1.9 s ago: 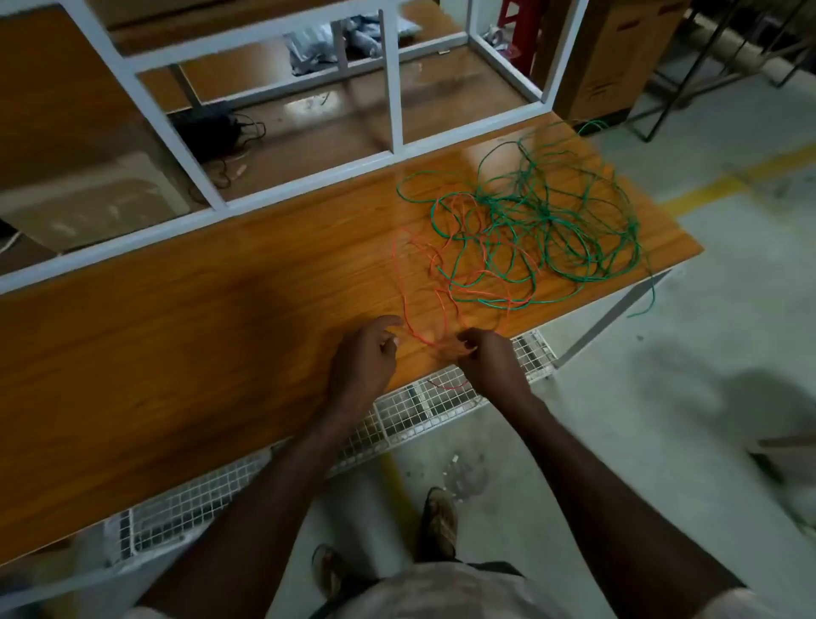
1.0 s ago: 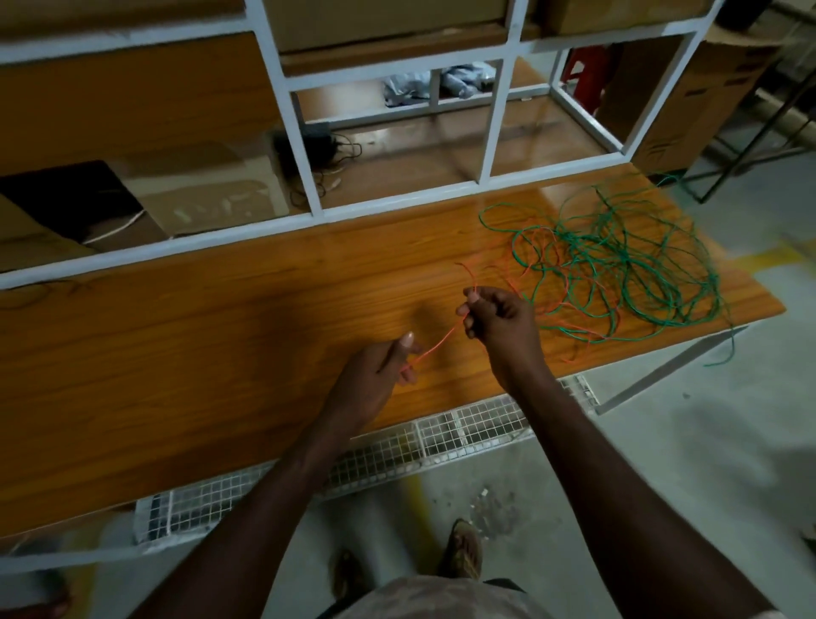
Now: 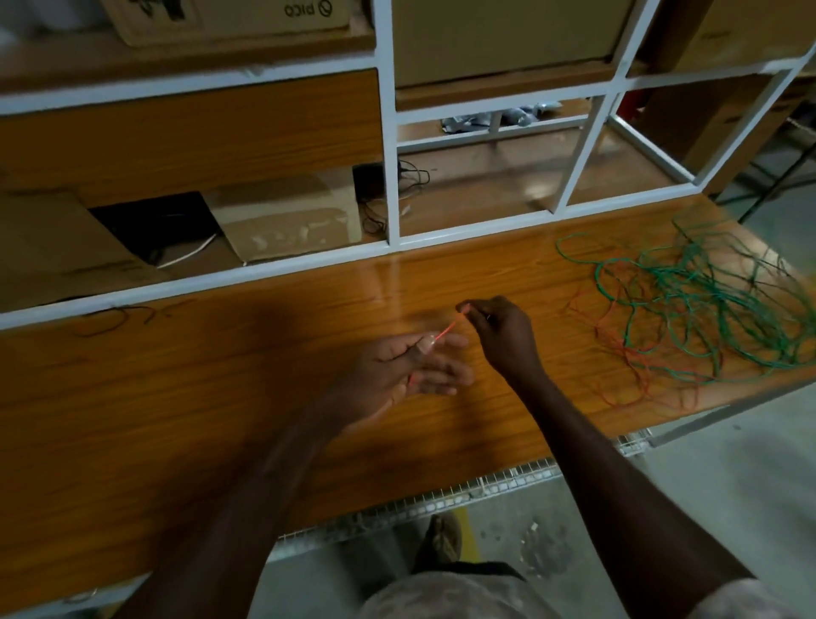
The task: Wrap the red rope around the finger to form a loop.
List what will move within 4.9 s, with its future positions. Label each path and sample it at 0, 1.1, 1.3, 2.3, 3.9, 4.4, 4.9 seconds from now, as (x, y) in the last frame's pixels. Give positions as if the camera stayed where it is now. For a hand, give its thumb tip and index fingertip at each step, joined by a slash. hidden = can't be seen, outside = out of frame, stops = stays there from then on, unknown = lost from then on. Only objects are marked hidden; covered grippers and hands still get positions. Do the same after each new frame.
red rope: (612, 338) (549, 335) (554, 336) (532, 331) (338, 296) (349, 304) (316, 265)
right hand: (465, 308)/(461, 307) (380, 264)/(375, 264) (384, 262)/(384, 264) (358, 309)/(356, 315) (372, 281)/(368, 290) (388, 229)/(386, 239) (371, 291)/(366, 299)

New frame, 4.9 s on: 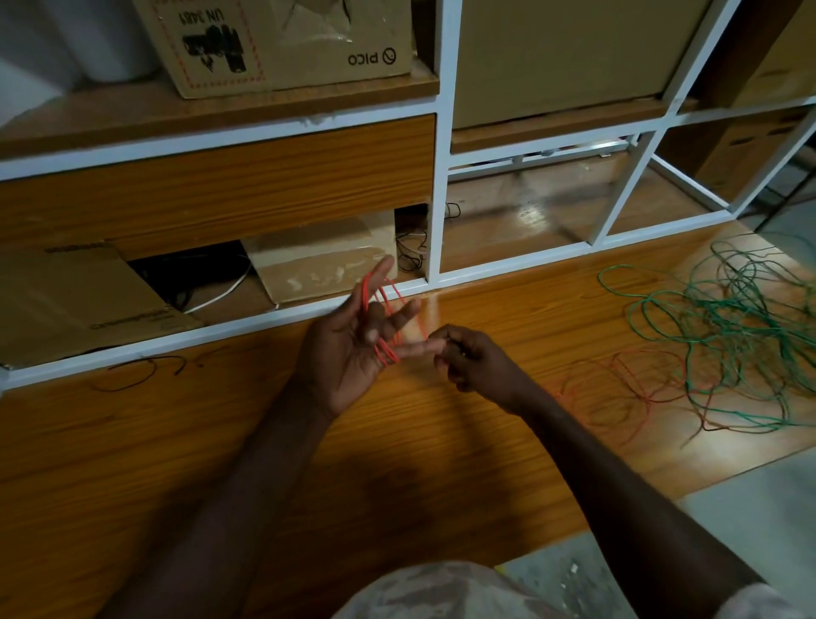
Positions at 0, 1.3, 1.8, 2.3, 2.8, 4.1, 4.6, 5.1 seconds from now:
red rope: (383, 322) (399, 353) (370, 309) (390, 350) (406, 373) (409, 368) (395, 368) (381, 369)
left hand: (364, 290)/(390, 269) (396, 350)/(429, 336) (360, 287)/(383, 269) (388, 334)/(402, 322) (403, 361)/(438, 356) (413, 365)/(416, 373) unknown
right hand: (437, 345)/(431, 353) (447, 329)/(437, 332) (423, 397)/(403, 375) (442, 358)/(437, 370) (450, 314)/(453, 322) (447, 371)/(435, 368) unknown

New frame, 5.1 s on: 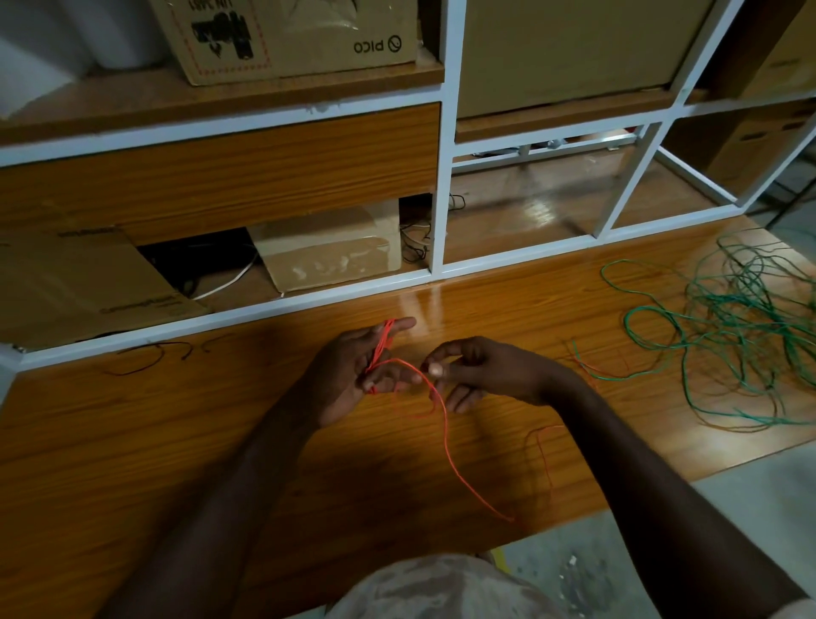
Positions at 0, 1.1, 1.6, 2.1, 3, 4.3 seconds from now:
red rope: (383, 354) (338, 343) (408, 389) (401, 322) (385, 342) (367, 309)
left hand: (388, 327)/(411, 328) (334, 321)/(353, 318) (411, 376)/(438, 380) (400, 296)/(434, 288) (389, 330)/(408, 329) (369, 299)/(376, 282)
right hand: (431, 374)/(426, 374) (496, 357)/(496, 364) (521, 280)/(504, 296) (472, 338)/(463, 353) (438, 299)/(432, 314) (406, 370)/(410, 386)

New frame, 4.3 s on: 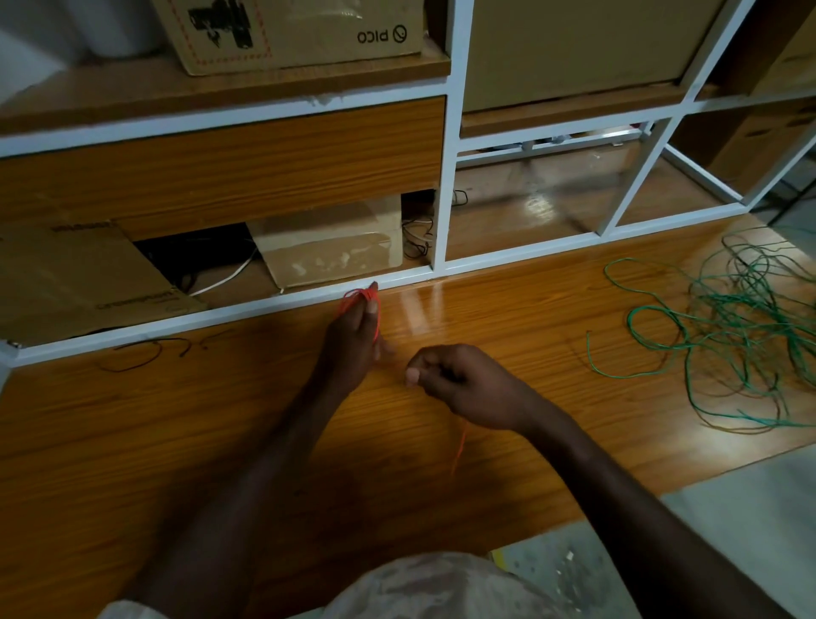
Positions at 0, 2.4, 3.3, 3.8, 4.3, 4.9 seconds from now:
red rope: (370, 309) (407, 368) (367, 315) (407, 375) (397, 373) (392, 376)
left hand: (372, 298)/(378, 280) (412, 356)/(437, 363) (354, 284)/(372, 272) (421, 345)/(431, 348) (395, 353)/(438, 359) (358, 320)/(375, 353)
right hand: (409, 372)/(413, 389) (465, 304)/(464, 315) (408, 417)/(390, 407) (444, 323)/(440, 330) (433, 341)/(423, 343) (420, 357)/(409, 321)

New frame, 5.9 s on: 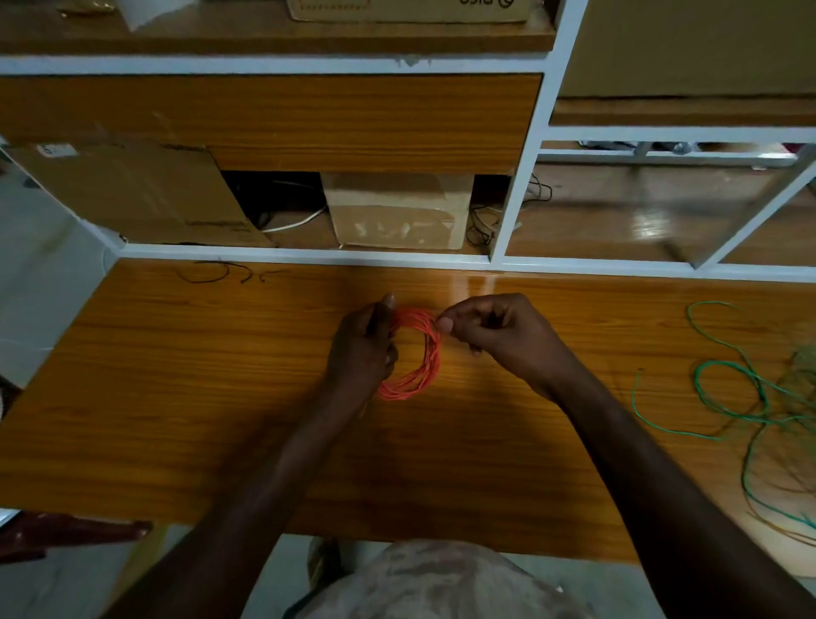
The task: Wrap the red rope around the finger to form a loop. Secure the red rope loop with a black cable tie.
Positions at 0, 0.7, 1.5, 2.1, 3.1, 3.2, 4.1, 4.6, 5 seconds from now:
red rope: (411, 354) (446, 355) (401, 352) (239, 339) (201, 304) (206, 302) (258, 300) (344, 313) (381, 329)
black cable tie: (272, 273) (272, 273) (272, 273) (272, 273) (268, 273) (270, 272) (264, 312) (342, 283) (386, 298)
left hand: (393, 295)/(391, 337) (430, 300)/(429, 342) (377, 296)/(380, 339) (211, 312)/(228, 314) (180, 279)/(194, 285) (184, 277)/(197, 281) (238, 277)/(244, 289) (326, 279)/(325, 299) (374, 283)/(386, 280)
right hand: (445, 321)/(440, 324) (478, 319)/(477, 322) (408, 342)/(399, 311) (241, 322)/(229, 303) (276, 277)/(273, 262) (277, 277)/(271, 268) (259, 324)/(269, 321) (349, 304)/(372, 314) (391, 317)/(406, 324)

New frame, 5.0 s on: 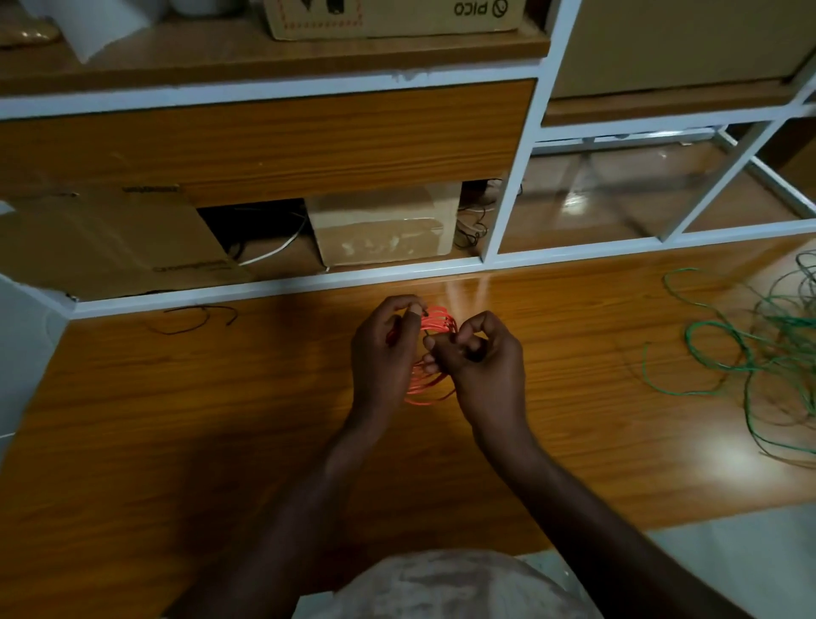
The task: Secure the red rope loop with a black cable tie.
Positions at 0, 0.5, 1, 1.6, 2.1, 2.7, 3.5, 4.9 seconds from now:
red rope: (430, 355) (419, 363) (415, 377) (406, 376) (407, 373) (408, 374) (411, 370) (338, 393)
black cable tie: (426, 322) (420, 325) (419, 329) (409, 328) (414, 328) (412, 327) (419, 330) (324, 338)
left hand: (412, 308)/(423, 303) (406, 314)/(411, 315) (404, 320)/(412, 324) (398, 321)/(403, 327) (405, 324)/(408, 329) (400, 320)/(405, 321) (411, 323)/(417, 324) (324, 351)/(334, 354)
right hand: (440, 341)/(459, 345) (440, 349)/(428, 336) (425, 331)/(437, 322) (420, 336)/(418, 331) (423, 330)/(420, 328) (423, 335)/(424, 328) (429, 329)/(431, 317) (327, 385)/(330, 377)

